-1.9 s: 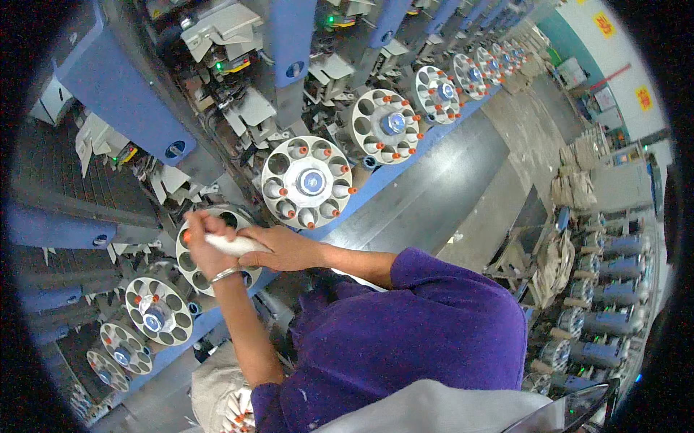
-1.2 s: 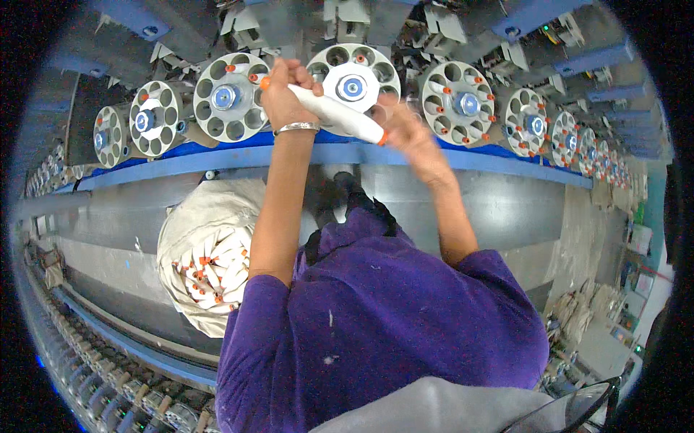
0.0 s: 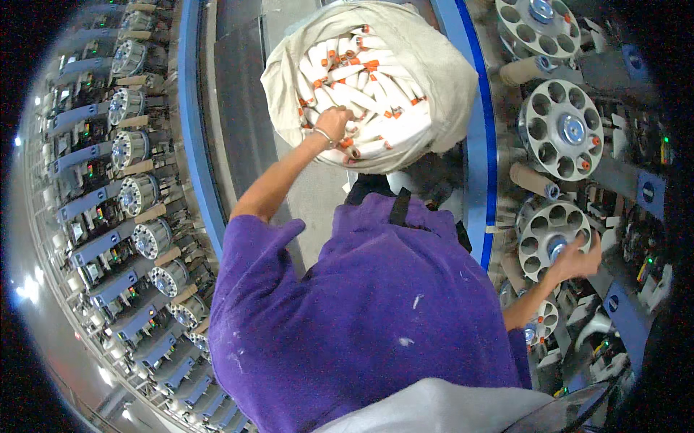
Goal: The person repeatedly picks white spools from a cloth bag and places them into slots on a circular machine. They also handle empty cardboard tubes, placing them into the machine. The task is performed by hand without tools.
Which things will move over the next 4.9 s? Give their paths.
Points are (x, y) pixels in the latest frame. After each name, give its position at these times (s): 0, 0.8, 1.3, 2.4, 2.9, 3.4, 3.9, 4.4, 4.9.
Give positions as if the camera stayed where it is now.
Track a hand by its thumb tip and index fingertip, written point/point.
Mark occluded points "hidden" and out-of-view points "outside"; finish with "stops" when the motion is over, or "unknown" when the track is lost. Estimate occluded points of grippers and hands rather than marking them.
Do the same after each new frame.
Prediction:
bunch of white spools: hidden hidden (299, 79) (445, 84) (503, 191) (513, 197) (520, 171) (566, 139) (579, 181)
white spool with orange tip: hidden hidden hidden (439, 188) (464, 256) (495, 243) (537, 224) (591, 157) (597, 199)
left hand: (342, 128)/(351, 119) (328, 146)/(349, 147) (329, 109)/(332, 101) (485, 38)/(483, 44) (550, 185)/(548, 173) (557, 201)/(550, 183) (566, 178)/(565, 171) (593, 94)/(592, 101) (605, 145)/(606, 150)
right hand: (584, 230)/(596, 231) (410, 105)/(414, 105) (399, 105)/(404, 95) (445, 170)/(454, 150) (458, 250)/(462, 244) (480, 241)/(472, 230) (540, 240)/(519, 221) (549, 285)/(544, 281) (527, 328)/(531, 321)

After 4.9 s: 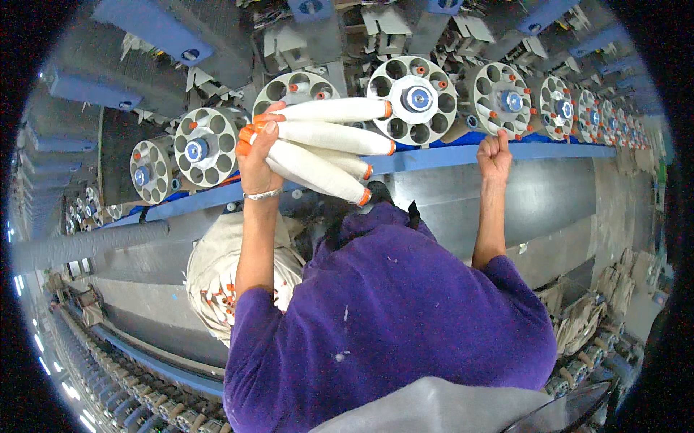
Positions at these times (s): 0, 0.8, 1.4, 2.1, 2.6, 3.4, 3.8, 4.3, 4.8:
bunch of white spools: (320, 144) (395, 127) (436, 105) (387, 106) (391, 117) (380, 28) (406, 17) (375, 18) (368, 49)
white spool with orange tip: (331, 110) (416, 104) hidden hidden hidden hidden hidden hidden hidden
left hand: (272, 126)/(278, 117) (363, 90)/(368, 86) (442, 92)/(441, 84) (365, 52)/(363, 52) (379, 73)/(375, 71) outside outside outside outside/(318, 6)
right hand: (499, 128)/(491, 124) (465, 142)/(451, 125) (531, 147)/(520, 144) (536, 160)/(533, 159) (487, 147)/(480, 158) (454, 101)/(458, 119) (431, 64)/(414, 52) (438, 88)/(418, 78) (420, 105)/(416, 109)

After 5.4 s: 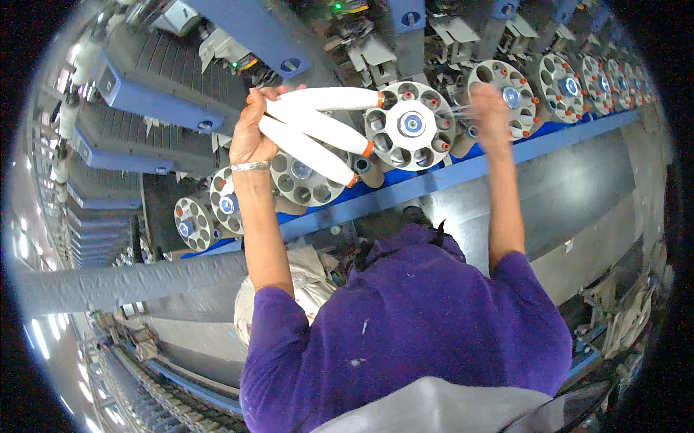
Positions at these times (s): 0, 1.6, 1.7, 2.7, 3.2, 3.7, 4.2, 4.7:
white spool with orange tip: hidden (379, 131) (379, 132) (328, 119) (331, 118) (383, 138) hidden hidden
left hand: (252, 90)/(272, 99) (313, 83)/(328, 85) (331, 91)/(350, 94) (256, 103)/(273, 112) (282, 84)/(285, 92) (395, 132)/(389, 126) (421, 111)/(420, 110) (394, 79)/(399, 78)
right hand: (479, 95)/(471, 91) (386, 159)/(397, 140) (384, 156)/(396, 136) (416, 117)/(410, 115) (400, 151)/(394, 148) (426, 160)/(424, 170) (444, 132)/(441, 122) (491, 31)/(490, 35)

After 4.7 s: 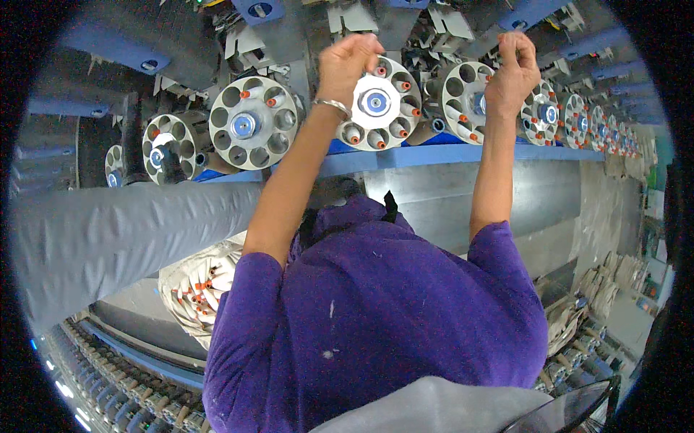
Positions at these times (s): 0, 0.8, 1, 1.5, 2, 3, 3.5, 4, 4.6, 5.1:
bunch of white spools: hidden hidden hidden hidden (241, 306) (250, 299) (250, 301) (166, 302) (193, 260) (240, 189)
white spool with orange tip: hidden hidden hidden (251, 250) (232, 249) hidden hidden (152, 251) (233, 223) (252, 151)
left hand: (373, 51)/(379, 52) (363, 201)/(368, 191) (288, 252)/(285, 245) (255, 297)/(249, 292) (214, 294)/(220, 291) (238, 270)/(240, 270) (234, 282)/(238, 284) (164, 295)/(162, 287) (165, 241)/(170, 225) (197, 161)/(211, 149)
right hand: (502, 41)/(498, 44) (411, 85)/(419, 75) (379, 189)/(377, 179) (257, 260)/(246, 236) (242, 261)/(238, 249) (242, 269)/(239, 267) (236, 275)/(234, 274) (157, 268)/(158, 263) (238, 242)/(236, 212) (347, 160)/(338, 167)

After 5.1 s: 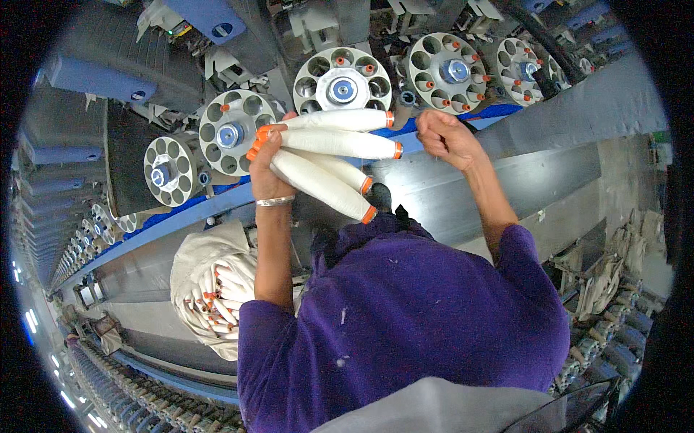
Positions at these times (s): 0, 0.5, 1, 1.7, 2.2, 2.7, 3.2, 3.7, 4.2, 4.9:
bunch of white spools: (323, 160) (260, 163) (230, 173) (248, 155) (294, 120) (345, 99) (272, 45) (272, 21) (271, 49) hidden
white spool with orange tip: (334, 121) (253, 128) (226, 142) (248, 122) (304, 88) hidden hidden hidden hidden hidden
left hand: (275, 134)/(286, 123) (231, 161)/(230, 147) (204, 181)/(206, 163) (219, 159)/(223, 143) (263, 101)/(267, 83) (351, 72)/(354, 54) outside/(240, 8) outside (212, 1)/(239, 10) (351, 131)/(359, 121)
right hand: (429, 120)/(419, 129) (326, 145)/(328, 128) (343, 130)/(347, 138) (460, 143)/(456, 141) (403, 151)/(399, 153) (452, 108)/(444, 115) (382, 93)/(379, 96) (303, 80)/(298, 79) (406, 85)/(407, 75) (354, 151)/(349, 156)

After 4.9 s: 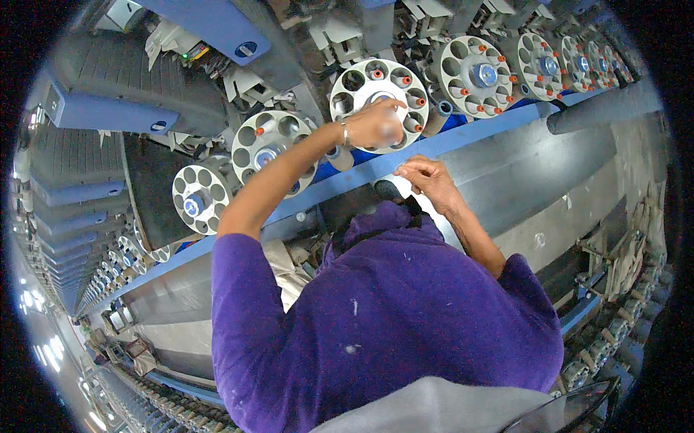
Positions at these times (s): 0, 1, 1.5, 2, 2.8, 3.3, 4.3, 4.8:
cloth bag of spools: (286, 273) (286, 273) (269, 322) (233, 344) (232, 321) stops
bunch of white spools: hidden hidden hidden hidden (249, 339) (246, 344) (244, 310) (226, 324)
white spool with orange tip: hidden hidden hidden hidden hidden (248, 312) (234, 277) (217, 272)
left hand: (394, 146)/(402, 136) (307, 246)/(282, 242) (339, 337)/(337, 337) (275, 349)/(275, 347) (240, 350)/(244, 345) (249, 327)/(247, 326) (225, 310)/(230, 310) (199, 316)/(207, 310)
right hand: (402, 168)/(397, 173) (324, 187)/(311, 181) (333, 315)/(329, 316) (287, 328)/(286, 320) (271, 306)/(269, 306) (236, 309)/(239, 304) (250, 297)/(243, 280) (228, 268)/(224, 270)

